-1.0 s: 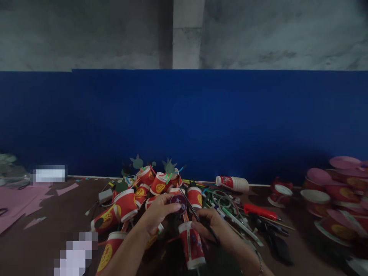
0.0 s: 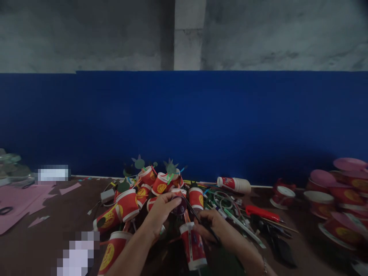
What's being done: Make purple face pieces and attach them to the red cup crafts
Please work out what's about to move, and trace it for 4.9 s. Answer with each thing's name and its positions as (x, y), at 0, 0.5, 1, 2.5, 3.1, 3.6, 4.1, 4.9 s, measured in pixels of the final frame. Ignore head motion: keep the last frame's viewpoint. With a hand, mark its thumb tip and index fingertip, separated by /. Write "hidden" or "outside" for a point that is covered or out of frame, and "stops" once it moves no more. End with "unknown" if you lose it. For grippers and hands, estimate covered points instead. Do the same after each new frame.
purple round face piece: (179, 208) (179, 212) (178, 214) (177, 218) (176, 223) (186, 222) (182, 201) (182, 202)
black-handled scissors: (194, 215) (193, 216) (194, 218) (193, 221) (194, 223) (198, 213) (197, 214) (197, 216)
left hand: (184, 199)/(182, 203) (184, 204)/(183, 207) (184, 206)/(182, 208) (182, 210)/(177, 214) (181, 214)/(177, 217) (193, 217)/(189, 217) (187, 201)/(186, 200) unknown
right hand: (190, 229)/(199, 232) (190, 230)/(200, 235) (191, 232)/(199, 236) (191, 236)/(199, 240) (194, 240)/(200, 243) (190, 219)/(195, 222) (187, 217)/(190, 219) (186, 219)/(191, 223)

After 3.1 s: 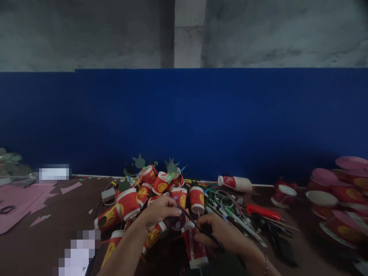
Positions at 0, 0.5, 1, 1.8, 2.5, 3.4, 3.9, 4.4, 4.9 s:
purple round face piece: (177, 222) (187, 222) (183, 200) (183, 201) (183, 201) (192, 207) (193, 211) (194, 213) (182, 214)
black-handled scissors: (195, 222) (199, 212) (199, 213) (199, 215) (198, 215) (215, 235) (213, 242) stops
left hand: (182, 213)/(178, 216) (195, 217)/(190, 216) (188, 200)/(187, 199) unknown
right hand: (195, 239)/(201, 242) (191, 218)/(196, 221) (188, 216)/(191, 218) (187, 218)/(192, 222) (188, 215)/(194, 223) (229, 238)/(223, 234) (220, 264)/(212, 255) (238, 216)/(234, 221) (247, 240)/(243, 231)

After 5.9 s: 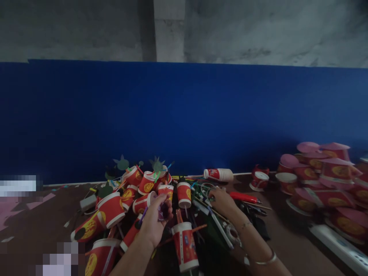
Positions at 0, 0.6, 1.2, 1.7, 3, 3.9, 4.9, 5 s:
red cup craft with straws: (185, 247) (185, 247) (185, 247) (185, 247) (185, 247) (182, 254) (184, 246) (184, 246)
white tape roll: (212, 200) (198, 185) (187, 194) (182, 201) (202, 198) hidden hidden hidden
left hand: (168, 195)/(166, 196) (180, 206)/(181, 193) (183, 216)/(189, 197) (180, 206)/(185, 197) (177, 199)/(179, 202) (176, 217)/(172, 198) (179, 210)/(174, 193) (180, 210)/(174, 194)
right hand: (215, 201)/(210, 199) (199, 186)/(197, 190) (189, 199)/(183, 199) (186, 203)/(186, 212) (195, 197)/(193, 200) (182, 214)/(183, 207) (184, 204)/(184, 210) (184, 204)/(184, 210)

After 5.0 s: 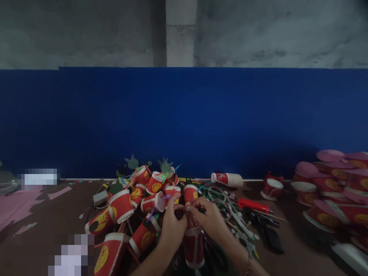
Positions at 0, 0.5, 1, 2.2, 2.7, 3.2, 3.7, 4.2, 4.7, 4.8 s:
red cup craft with straws: (194, 247) (194, 246) (197, 247) (191, 249) (189, 242) (189, 223) stops
left hand: (187, 213)/(181, 196) (187, 214)/(182, 195) (188, 216)/(182, 194) (189, 215)/(186, 195) (187, 209)/(184, 194) (186, 212)/(191, 210) stops
right hand: (192, 207)/(191, 213) (191, 206)/(193, 213) (191, 208)/(191, 208) (192, 207)/(189, 206) (194, 203)/(190, 208) (192, 209)/(189, 214) (193, 210)/(190, 215) (193, 211)/(190, 216) (192, 211)/(191, 219) (193, 212)/(192, 220)

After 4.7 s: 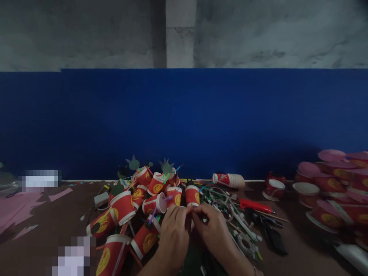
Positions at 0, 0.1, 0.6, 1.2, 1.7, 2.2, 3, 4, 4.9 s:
purple round face piece: (179, 265) (179, 265) (179, 265) (191, 225) (199, 201) (196, 207) (193, 208) (190, 206) (191, 211)
red cup craft with straws: (191, 226) (191, 227) (191, 229) (190, 235) (192, 234) (193, 236) (194, 253) stops
left hand: (188, 214)/(192, 213) (188, 214)/(193, 212) (190, 210)/(191, 208) (191, 216)/(185, 192) (193, 208)/(194, 210) (196, 215)/(196, 208) (200, 217)/(201, 217) (194, 210)/(192, 211) (198, 217)/(191, 216)
right hand: (194, 212)/(193, 220) (195, 213)/(194, 221) (197, 212)/(195, 216) (195, 216)/(184, 210) (206, 197)/(201, 196) (202, 202)/(194, 201) (200, 204)/(192, 205) (194, 214)/(194, 214) (196, 221)/(192, 222)

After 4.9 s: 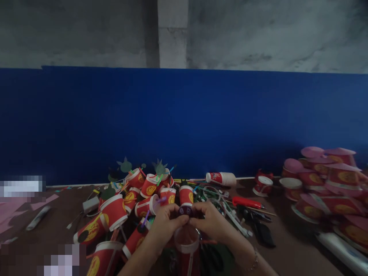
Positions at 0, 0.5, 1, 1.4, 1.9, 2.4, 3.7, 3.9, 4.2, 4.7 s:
purple round face piece: (185, 211) (177, 204) (176, 203) (176, 206) (177, 206) (177, 207) hidden hidden hidden hidden
red cup craft with straws: (188, 251) (183, 239) (185, 242) (186, 248) (185, 245) (184, 242) (187, 247) stops
white tape roll: hidden hidden hidden hidden hidden hidden (204, 190) (193, 193) (192, 197) (188, 203)
left hand: (191, 217)/(184, 216) (183, 208)/(180, 202) (181, 205)/(180, 203) (182, 208)/(182, 206) unknown
right hand: (190, 221)/(186, 222) (215, 207)/(211, 212) (218, 217)/(213, 216) (220, 215)/(213, 213) (212, 214)/(206, 213) (210, 216)/(207, 219) (206, 197)/(204, 200) (198, 196)/(198, 202) (195, 200)/(193, 203) (196, 205)/(190, 207)

